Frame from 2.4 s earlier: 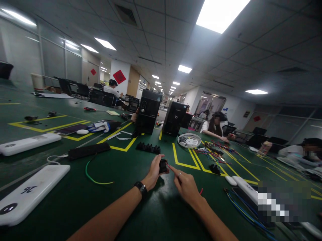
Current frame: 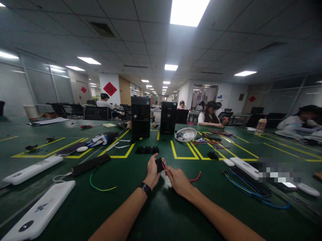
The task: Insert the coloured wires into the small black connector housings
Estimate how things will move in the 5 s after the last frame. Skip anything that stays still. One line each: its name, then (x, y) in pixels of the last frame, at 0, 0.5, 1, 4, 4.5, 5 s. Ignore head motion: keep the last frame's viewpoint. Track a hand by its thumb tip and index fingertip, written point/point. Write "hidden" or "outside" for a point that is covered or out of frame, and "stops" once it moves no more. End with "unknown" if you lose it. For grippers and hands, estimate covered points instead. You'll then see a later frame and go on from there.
small black connector housing: (159, 165) (150, 158) (158, 162) (163, 148) stops
small black connector housing: (212, 155) (212, 155) (212, 155) (212, 155) (212, 155) (181, 154)
left hand: (157, 157)/(157, 153) (148, 152)/(148, 148) (155, 151)/(155, 150) unknown
right hand: (165, 172)/(163, 173) (170, 169)/(169, 175) (164, 169)/(163, 157) (162, 149)/(162, 140) (180, 145)/(180, 142) (179, 155)/(180, 148)

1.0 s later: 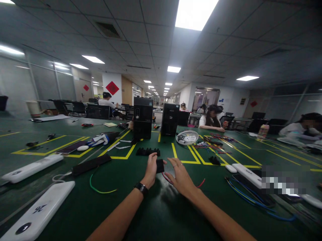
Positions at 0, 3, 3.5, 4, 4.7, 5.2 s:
small black connector housing: (160, 166) (164, 151) stops
red wire: (197, 187) hidden hidden hidden (91, 196) (91, 196)
small black connector housing: (214, 160) (214, 160) (214, 160) (183, 158) (170, 170) (170, 171)
blue wire: hidden hidden hidden hidden (279, 216) (234, 185)
right hand: (166, 174)/(166, 161) (164, 152)/(164, 143) (182, 149)/(182, 146) (182, 159)/(183, 152) (241, 196)/(242, 197) (239, 195)/(238, 196)

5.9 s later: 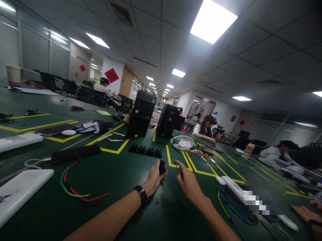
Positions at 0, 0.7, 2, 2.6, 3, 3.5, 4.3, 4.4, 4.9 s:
small black connector housing: (162, 167) (161, 169) (163, 173) (168, 179) (166, 177) (158, 173) (156, 171) (158, 171) (155, 168)
blue wire: (180, 170) (190, 190) (195, 189) (188, 200) (187, 199) (194, 199) (191, 195) stops
left hand: (159, 160)/(163, 164) (159, 162)/(163, 164) (166, 166)/(167, 174) (170, 169)/(172, 176) (173, 170)/(173, 172) (162, 166)/(163, 163) (156, 163)/(155, 157) (157, 163)/(157, 157) (155, 160)/(155, 155)
right hand: (180, 174)/(175, 162) (170, 173)/(165, 163) (174, 179)/(167, 172) (173, 173)/(172, 175) (172, 173)/(172, 175) (167, 182)/(165, 184) (165, 179)/(164, 185) (165, 178)/(163, 185) (168, 177)/(166, 187)

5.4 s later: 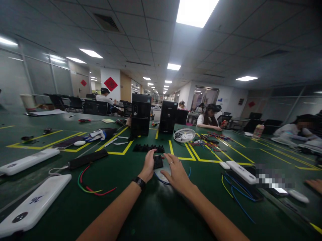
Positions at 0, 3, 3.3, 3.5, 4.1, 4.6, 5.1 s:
small black connector housing: (158, 162) hidden hidden (185, 152) (207, 155) stops
row of black connector housings: (148, 148) hidden hidden (170, 151) (192, 153) (195, 153) (195, 153)
small black connector housing: hidden hidden hidden hidden (177, 152) (177, 156) (161, 160)
yellow-green wire: (224, 185) (224, 185) (224, 185) (224, 185) (225, 184) (207, 177) (171, 159)
right hand: (163, 171)/(163, 156) (176, 154)/(179, 141) (208, 159)/(209, 146) (229, 165)/(230, 155) (228, 180)/(230, 184) (212, 179)/(210, 180) (173, 159)/(172, 158)

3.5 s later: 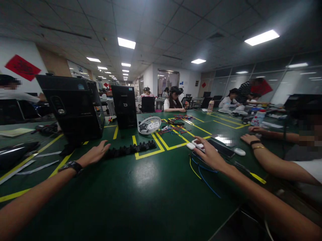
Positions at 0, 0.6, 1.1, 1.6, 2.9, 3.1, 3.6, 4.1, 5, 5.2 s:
small black connector housing: (152, 145) (175, 140) stops
row of black connector housings: (132, 149) (159, 143) (162, 143) stops
small black connector housing: hidden (142, 148) (139, 157) (112, 173) (113, 172) (113, 171) (108, 170) (108, 172) (107, 174) (107, 175)
yellow-green wire: (193, 168) (194, 168) (176, 169) (126, 168) (121, 175) (121, 175) (117, 184) (116, 186) (114, 186) (115, 181)
left hand: (110, 144)/(108, 142) (141, 142)/(136, 141) (144, 162)/(136, 152) (115, 171)/(109, 163) (110, 165)/(113, 161) (114, 165)/(113, 161) (111, 169)/(114, 162) (110, 170)/(115, 163) (108, 168)/(107, 155) (96, 164)/(106, 158)
right hand: (195, 149)/(194, 137) (196, 164)/(198, 166) (181, 170)/(180, 171) (129, 168)/(127, 166) (124, 176)/(121, 174) (124, 177)/(120, 175) (120, 184)/(116, 183) (118, 187)/(115, 188) (118, 187)/(117, 187) (117, 184)/(117, 182)

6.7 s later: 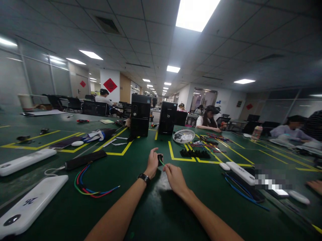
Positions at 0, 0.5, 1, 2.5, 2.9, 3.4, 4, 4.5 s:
small black connector housing: (160, 160) (162, 160) (161, 160) (149, 153) (139, 149) (136, 143) (142, 141) (143, 143)
yellow-green wire: (164, 165) (164, 166) (165, 165) (160, 177) (111, 169) (84, 174) hidden hidden
left hand: (158, 152)/(158, 148) (160, 154)/(158, 149) (160, 154)/(158, 149) (150, 155)/(153, 149) (137, 152)/(141, 147) (136, 138)/(138, 134) (142, 142)/(144, 138) (188, 155)/(186, 151)
right hand: (167, 166)/(162, 171) (165, 168)/(162, 174) (166, 168)/(162, 173) (165, 180)/(161, 179) (112, 175)/(113, 173) (89, 176)/(88, 177) (162, 169)/(159, 170) (231, 185)/(230, 186)

